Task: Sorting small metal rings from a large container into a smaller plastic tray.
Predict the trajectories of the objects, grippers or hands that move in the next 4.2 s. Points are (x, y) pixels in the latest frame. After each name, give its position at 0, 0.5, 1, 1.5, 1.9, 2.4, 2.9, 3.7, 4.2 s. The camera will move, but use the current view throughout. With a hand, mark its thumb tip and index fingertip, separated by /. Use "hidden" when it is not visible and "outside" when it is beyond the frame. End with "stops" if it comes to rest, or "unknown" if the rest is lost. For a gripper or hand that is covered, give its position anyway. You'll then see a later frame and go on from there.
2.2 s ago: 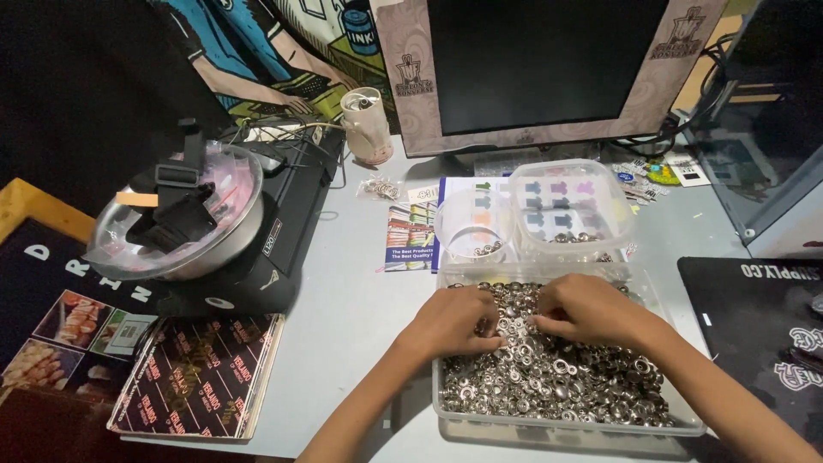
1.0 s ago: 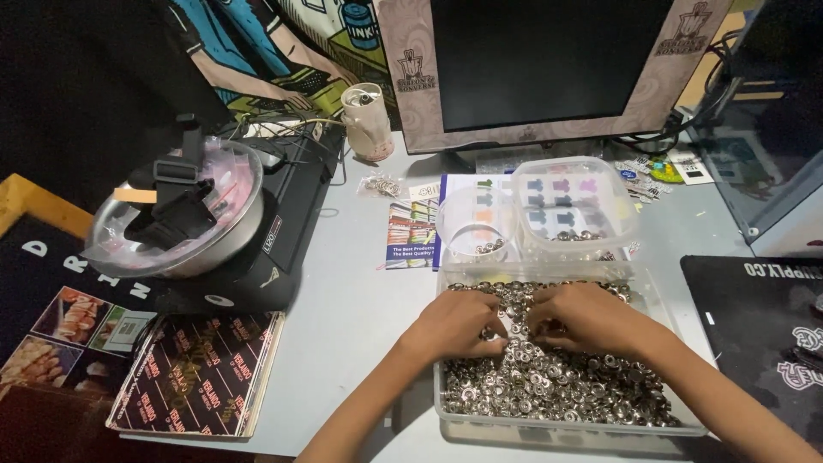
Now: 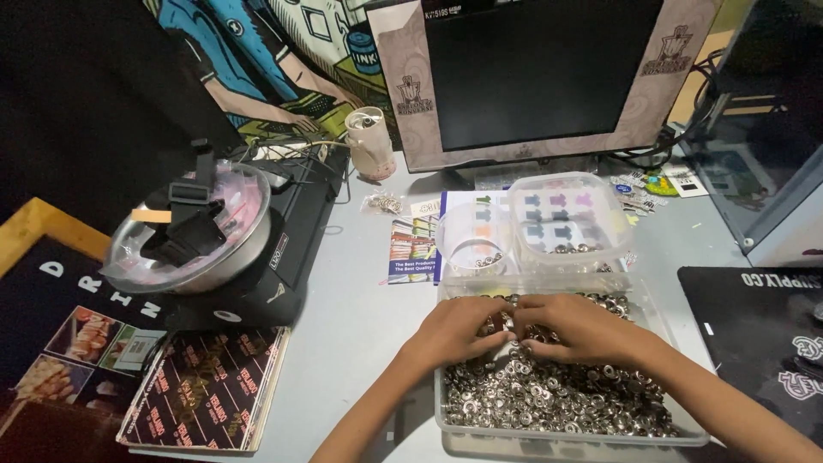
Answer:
small metal ring: (512, 334) (511, 318) (511, 312) (502, 297) (469, 265) hidden hidden hidden hidden
left hand: (506, 335)/(512, 315) (511, 323)/(511, 315) (508, 319)/(508, 312) (503, 303)/(496, 297) (467, 269)/(468, 264) (486, 283)/(490, 281) (495, 338)/(504, 321) (505, 338)/(509, 325) (506, 322)/(506, 316)
right hand: (529, 347)/(520, 338) (532, 333)/(502, 307) (529, 317)/(515, 309) (530, 315)/(515, 307) (531, 324)/(507, 316) (550, 305)/(549, 299) (528, 303)/(539, 325) (524, 321)/(513, 314) (523, 315)/(516, 312)

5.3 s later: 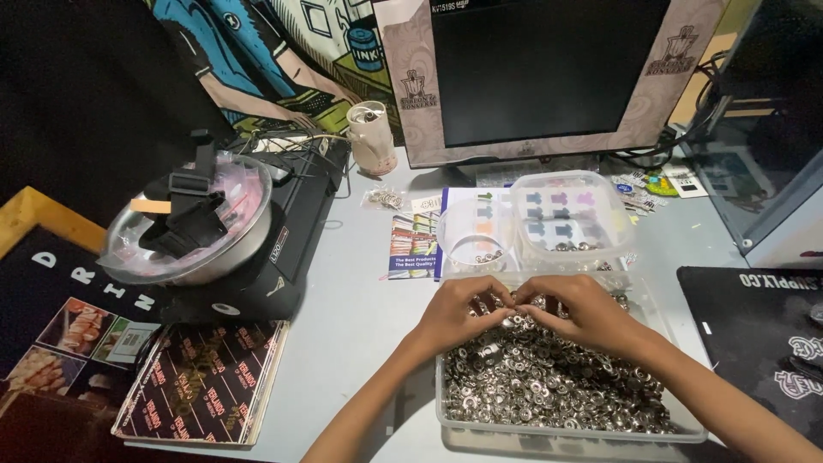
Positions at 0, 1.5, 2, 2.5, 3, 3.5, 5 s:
left hand: (511, 314)/(510, 304) (509, 348)/(516, 331) (502, 353)/(513, 325) (499, 326)/(509, 318) (494, 318)/(508, 305) (489, 315)/(506, 304) (499, 340)/(513, 328)
right hand: (526, 308)/(519, 305) (537, 316)/(578, 343) (532, 327)/(523, 324) (530, 307)/(534, 309) (536, 308)/(532, 306) (542, 313)/(537, 312) (551, 324)/(532, 315)

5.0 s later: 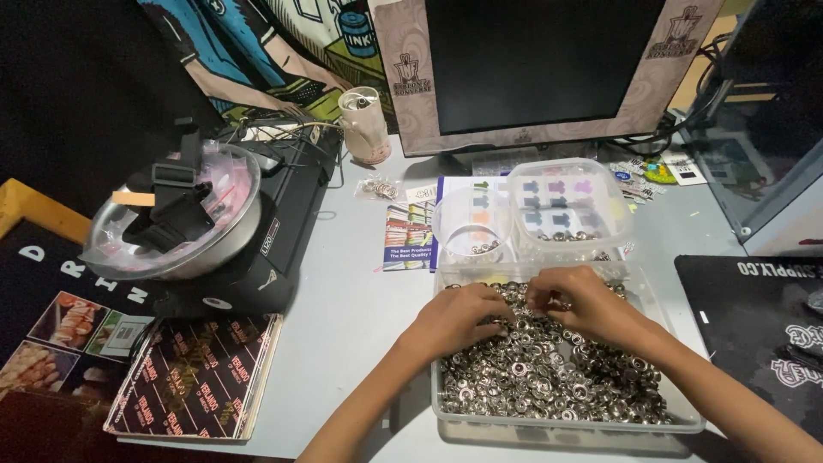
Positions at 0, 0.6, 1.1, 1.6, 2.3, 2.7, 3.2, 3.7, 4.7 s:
small metal ring: hidden hidden hidden hidden hidden hidden (518, 302) (515, 306) (468, 250)
left hand: (495, 333)/(509, 321) (504, 337)/(500, 332) (498, 329)/(499, 322) (499, 334)/(505, 328) (495, 336)/(507, 331) (497, 337)/(508, 331) (508, 315)/(515, 298) (509, 314)/(512, 300) (469, 257)/(471, 247)
right hand: (547, 316)/(529, 307) (527, 331)/(510, 312) (536, 359)/(529, 352) (545, 316)/(534, 308) (533, 335)/(530, 328) (542, 344)/(531, 337) (528, 304)/(520, 300) (528, 307)/(514, 301) (533, 311)/(512, 304)

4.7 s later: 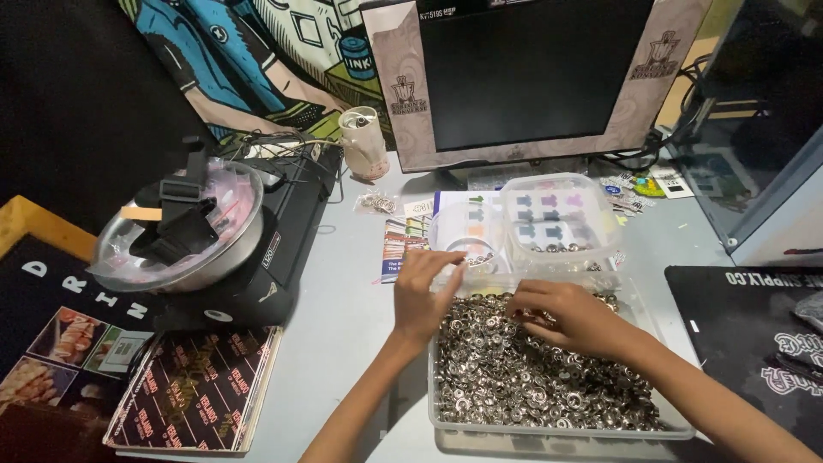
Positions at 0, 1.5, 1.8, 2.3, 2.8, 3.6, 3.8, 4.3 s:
left hand: (464, 268)/(466, 259) (485, 341)/(495, 331) (492, 343)/(497, 338) (486, 339)/(496, 334) (487, 340)/(498, 335) (488, 338)/(500, 334) (496, 336)/(508, 323) (506, 324)/(509, 310)
right hand: (527, 320)/(507, 314) (531, 330)/(521, 322) (536, 352)/(527, 344) (532, 338)/(521, 334) (537, 332)/(530, 328) (531, 342)/(516, 338) (526, 331)/(507, 318) (516, 316)/(511, 314)

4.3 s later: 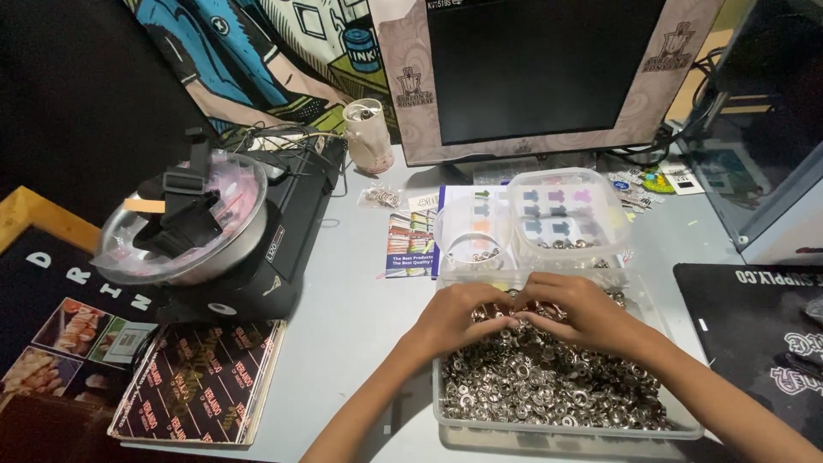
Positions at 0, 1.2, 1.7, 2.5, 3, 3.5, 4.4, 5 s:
small metal ring: hidden hidden hidden hidden hidden (520, 339) (516, 316) (515, 309)
left hand: (512, 321)/(515, 306) (483, 277)/(486, 265) (505, 351)/(508, 332) (497, 336)/(501, 323) (496, 339)/(497, 330) (508, 337)/(509, 323) (511, 322)/(508, 313) (509, 314)/(506, 305)
right hand: (523, 313)/(517, 310) (522, 349)/(510, 329) (540, 337)/(529, 327) (536, 334)/(516, 318) (546, 371)/(542, 370) (531, 347)/(512, 331) (523, 319)/(508, 311) (532, 317)/(512, 308)

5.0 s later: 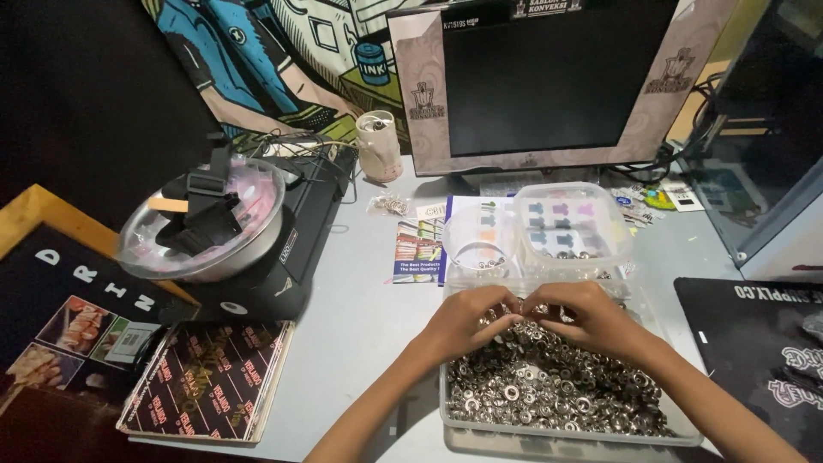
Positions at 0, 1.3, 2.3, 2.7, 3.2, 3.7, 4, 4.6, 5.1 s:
left hand: (517, 320)/(514, 312) (515, 317)/(512, 309) (478, 265)/(481, 244) (514, 325)/(528, 292) (500, 346)/(511, 332) (501, 318)/(513, 308) (502, 321)/(512, 303) (494, 324)/(512, 306) (496, 329)/(514, 308)
right hand: (539, 323)/(520, 314) (536, 313)/(531, 313) (543, 327)/(521, 316) (538, 387)/(522, 374) (552, 331)/(535, 323) (543, 332)/(515, 319) (551, 338)/(516, 326) (550, 338)/(527, 333) (540, 339)/(520, 314)

